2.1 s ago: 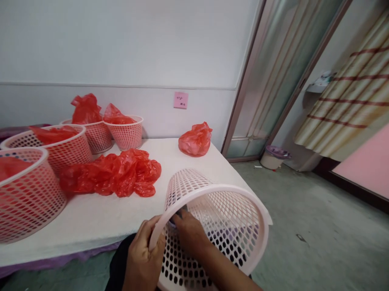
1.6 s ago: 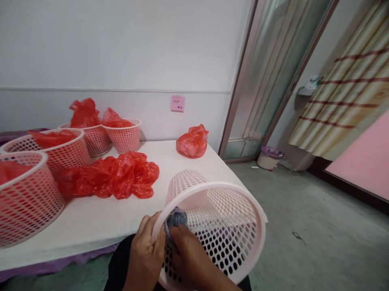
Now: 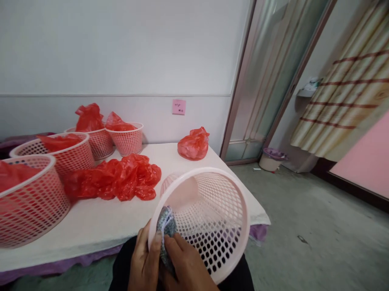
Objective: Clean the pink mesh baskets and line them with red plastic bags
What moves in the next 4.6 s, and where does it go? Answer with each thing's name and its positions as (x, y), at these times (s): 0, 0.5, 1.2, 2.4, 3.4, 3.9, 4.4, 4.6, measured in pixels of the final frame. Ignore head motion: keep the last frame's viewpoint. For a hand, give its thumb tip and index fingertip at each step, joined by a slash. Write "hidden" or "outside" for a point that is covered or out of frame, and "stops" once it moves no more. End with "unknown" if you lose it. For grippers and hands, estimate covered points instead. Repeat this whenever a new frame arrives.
blue-grey cleaning cloth: (167, 230) (181, 228) (188, 214) hidden (188, 230) (165, 223) (177, 209) (174, 218)
left hand: (158, 233)/(157, 218) (161, 234)/(162, 218) (155, 240)/(156, 223) (157, 217)/(160, 208) (152, 232)/(156, 216) (155, 237)/(157, 222) (153, 242)/(159, 222) (151, 235)/(154, 219)
right hand: (164, 269)/(158, 248) (181, 224)/(175, 218) (185, 211)/(181, 211) unknown

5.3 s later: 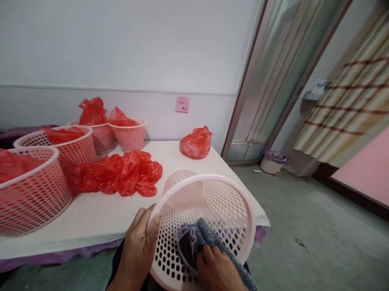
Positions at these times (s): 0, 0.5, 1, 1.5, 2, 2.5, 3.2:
blue-grey cleaning cloth: (204, 244) (193, 245) (169, 231) (178, 221) (181, 223) (183, 224) (203, 245)
left hand: (157, 217)/(162, 208) (162, 195)/(165, 193) (157, 223)/(162, 210) (162, 230)/(167, 213) (163, 239)/(168, 220) (161, 231)/(165, 213) (156, 208)/(157, 197)
right hand: (196, 266)/(196, 266) (189, 267)/(183, 254) (168, 263)/(163, 241) (175, 209)/(174, 200) unknown

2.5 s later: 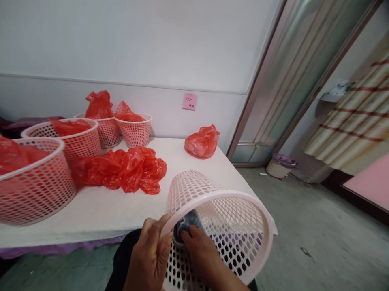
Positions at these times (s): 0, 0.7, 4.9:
pink mesh basket: (213, 231) (208, 234) (183, 219)
blue-grey cleaning cloth: (187, 226) (209, 250) (203, 223)
left hand: (167, 235)/(172, 216) (162, 210)/(163, 197) (183, 165)/(176, 169)
right hand: (193, 243)/(184, 236) (209, 273)/(210, 280) (202, 240)/(193, 236)

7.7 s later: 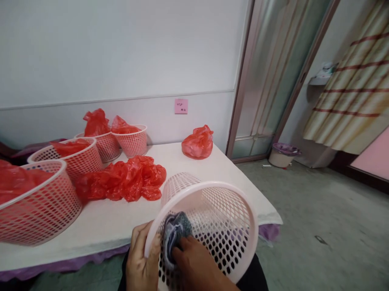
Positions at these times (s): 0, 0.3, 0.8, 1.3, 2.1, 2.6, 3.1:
pink mesh basket: (201, 233) (200, 231) (197, 225) (205, 229) (207, 231) (209, 228) (200, 225)
blue-grey cleaning cloth: (176, 234) (190, 235) (191, 248) (171, 236) (181, 211) (196, 194) (170, 225)
left hand: (156, 235)/(159, 223) (155, 228)/(156, 218) (151, 211)/(152, 202) (159, 242)/(161, 234) (159, 235)/(161, 223) (160, 236)/(164, 226) (149, 224)/(155, 219)
right hand: (183, 262)/(179, 256) (194, 258)/(194, 258) (186, 268)/(183, 259) (169, 276)/(162, 247) (187, 230)/(181, 219) (200, 184)/(199, 178) (184, 244)/(169, 232)

